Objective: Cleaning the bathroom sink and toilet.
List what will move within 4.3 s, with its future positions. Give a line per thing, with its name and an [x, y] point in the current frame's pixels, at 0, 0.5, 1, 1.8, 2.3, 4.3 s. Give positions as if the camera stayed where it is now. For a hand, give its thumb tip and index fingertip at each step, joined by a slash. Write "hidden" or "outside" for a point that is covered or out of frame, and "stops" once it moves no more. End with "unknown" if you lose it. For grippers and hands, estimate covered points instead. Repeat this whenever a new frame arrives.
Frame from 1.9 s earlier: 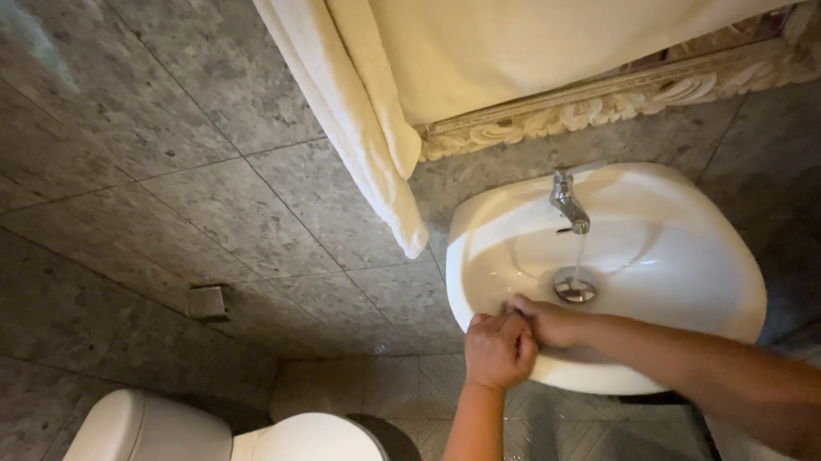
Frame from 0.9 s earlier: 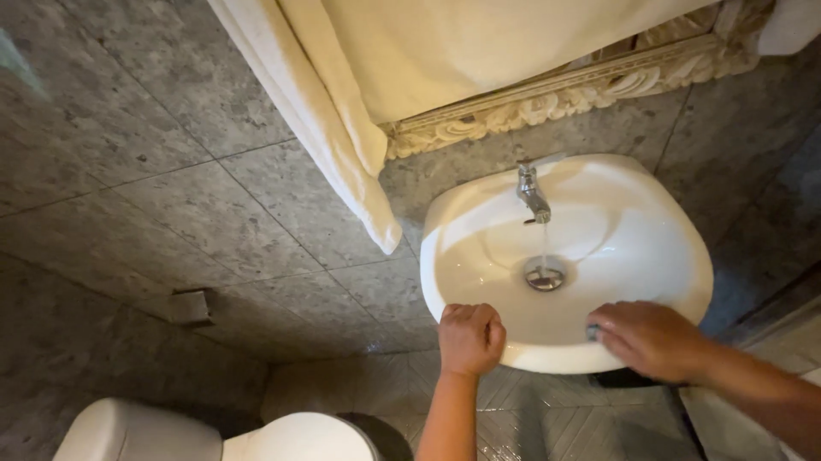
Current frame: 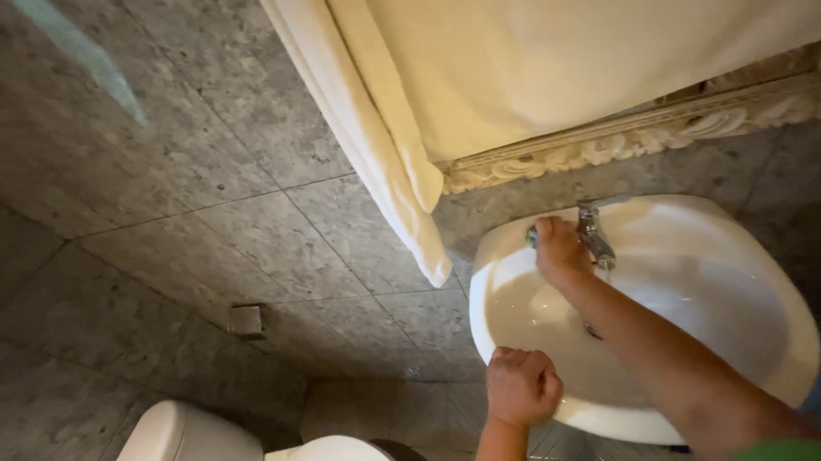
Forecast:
gray-green scouring sponge: [534, 236] [571, 253] hidden hidden hidden hidden
left hand: [549, 370]/[546, 376] [551, 370]/[546, 377] [553, 368]/[546, 373] [554, 371]/[550, 381] [550, 364]/[549, 360] outside/[551, 450]
right hand: [530, 242]/[529, 240] [601, 285]/[571, 273] [561, 374]/[543, 361] [674, 316]/[665, 303] [690, 359]/[686, 348] [477, 361]/[463, 339]

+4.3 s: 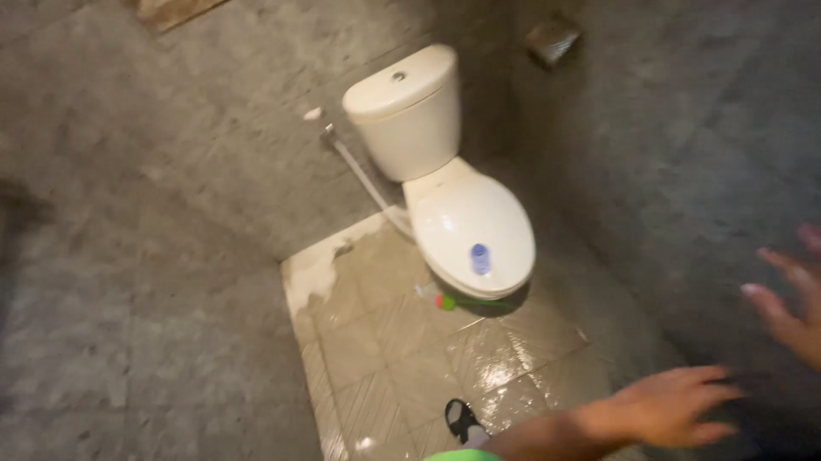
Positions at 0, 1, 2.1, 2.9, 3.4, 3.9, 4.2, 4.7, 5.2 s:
small clear plastic bottle: [480, 261] [466, 262] [405, 397] [381, 353] [348, 344] [322, 304] [334, 233] [327, 162] [300, 106]
blue bottle cap: [478, 251] hidden [377, 343] [358, 313] [329, 302] [319, 289] [353, 221] [352, 150] [352, 121]
green and pink toilet brush: [454, 302] [454, 302] [461, 309] [489, 238] [484, 243] [473, 240] stops
left hand: [725, 431]/[726, 396] [424, 383]/[413, 373] [423, 404]/[403, 402] [404, 367]/[385, 358] [370, 362]/[348, 347] [348, 325]/[332, 306] [363, 260]/[349, 237] [353, 197]/[348, 170] [322, 143]/[319, 113]
right hand: [752, 282]/[775, 254] [485, 274]/[487, 266] [465, 351]/[472, 349] [504, 264]/[510, 262] [492, 273]/[501, 255] [430, 247]/[433, 238] [352, 231]/[359, 215] [363, 158]/[348, 148] [349, 133]/[353, 115]

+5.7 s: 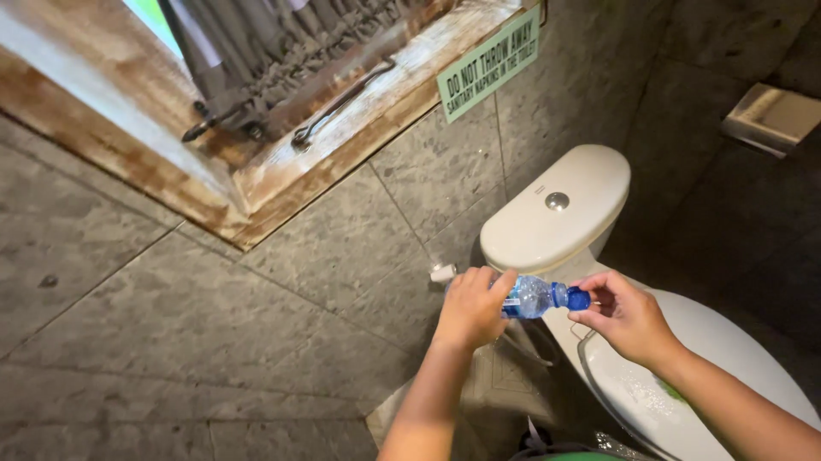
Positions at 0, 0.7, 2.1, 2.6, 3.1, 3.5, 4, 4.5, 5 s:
small clear plastic bottle: [520, 297] [513, 259] [478, 280] [510, 268] [627, 285] [778, 333] [778, 372] [761, 385] [772, 390]
blue bottle cap: [577, 298] [569, 261] [565, 214] [572, 192] [668, 276] outside outside [792, 391] [807, 389]
green and pink toilet brush: [670, 388] [670, 388] [670, 388] [670, 388] [670, 388] [670, 388] [670, 388] [670, 388] [697, 421]
left hand: [504, 319]/[514, 273] [496, 274]/[513, 235] [484, 290]/[468, 259] [521, 285]/[496, 247] [626, 306]/[642, 263] [779, 365]/[799, 310] [750, 394]/[760, 336] outside/[603, 444] [560, 442]/[565, 418]
right hand: [575, 315]/[582, 292] [567, 275]/[576, 257] [563, 226]/[567, 209] [576, 208]/[573, 183] [675, 293]/[667, 270] outside [813, 376]/outside [772, 394]/[797, 395] outside

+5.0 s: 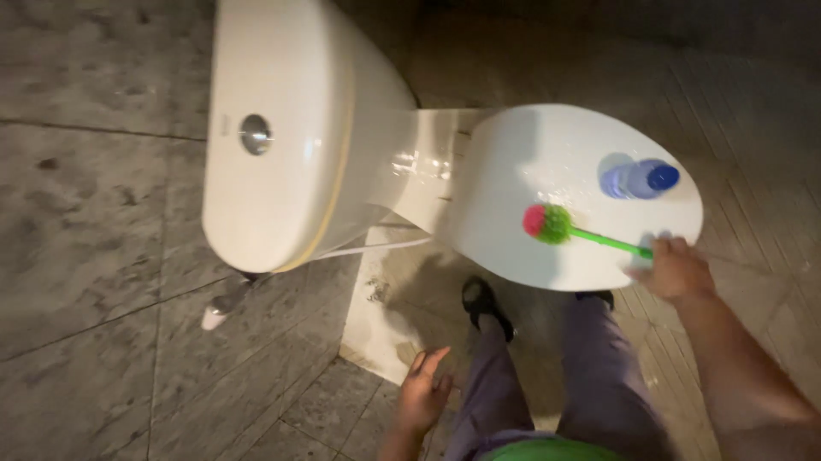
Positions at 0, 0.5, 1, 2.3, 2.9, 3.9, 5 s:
green and pink toilet brush: [580, 233] [481, 180] [321, 189] [297, 12] [298, 57] [325, 46] [282, 66]
left hand: [448, 379]/[445, 348] [232, 376]/[202, 354] outside outside [2, 323]/outside [3, 336]/outside [20, 322]/outside
right hand: [628, 271]/[656, 237] [534, 255]/[540, 233] [407, 174]/[430, 165] [358, 100]/[394, 90] [368, 119]/[396, 100] [394, 113]/[419, 104] [371, 108]/[399, 103]

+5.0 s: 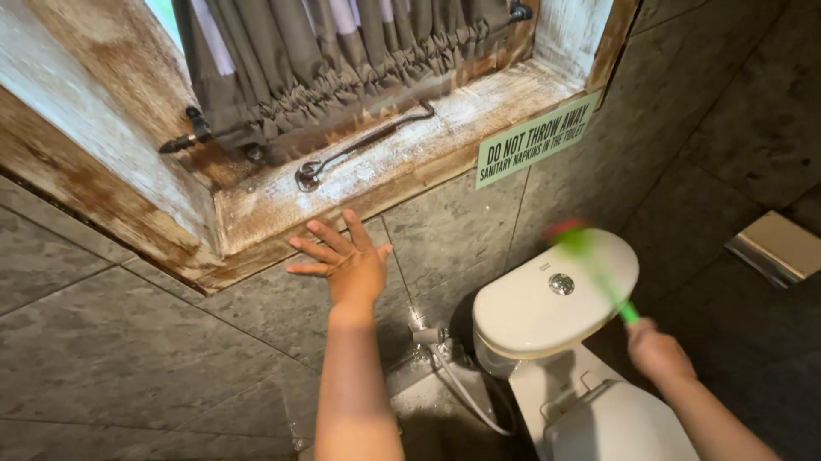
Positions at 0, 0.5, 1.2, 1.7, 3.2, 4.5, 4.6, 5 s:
green and pink toilet brush: [595, 268] [558, 313] [600, 349] [590, 373] [646, 297] [606, 278] [610, 272] [591, 265]
right hand: [633, 322]/[640, 332] [611, 379]/[623, 389] [667, 416]/[679, 425] [665, 436]/[678, 435] [668, 362]/[672, 379] [631, 330]/[637, 343] [628, 322]/[637, 335] [616, 314]/[627, 327]

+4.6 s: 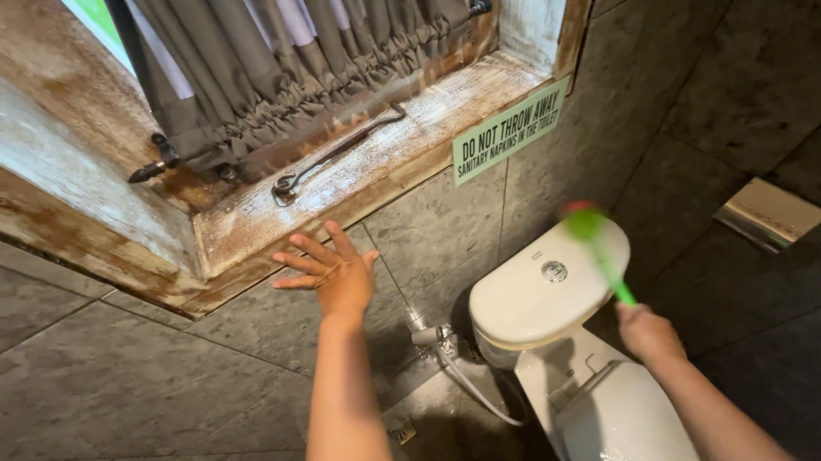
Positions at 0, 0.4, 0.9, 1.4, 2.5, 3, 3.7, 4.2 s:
green and pink toilet brush: [600, 254] [581, 249] [536, 307] [512, 356] [654, 301] [617, 308] [519, 388] [499, 353]
left hand: [378, 251]/[325, 225] [380, 251]/[329, 229] [379, 251]/[329, 226] [381, 246]/[330, 225] [373, 258]/[327, 216] [410, 419]/[388, 396] outside outside
right hand: [622, 302]/[633, 314] [610, 295]/[623, 307] [609, 334]/[627, 335] [586, 381]/[597, 370] [675, 364]/[680, 381] [662, 384]/[674, 393] [582, 427]/[592, 423] [540, 420]/[555, 420]

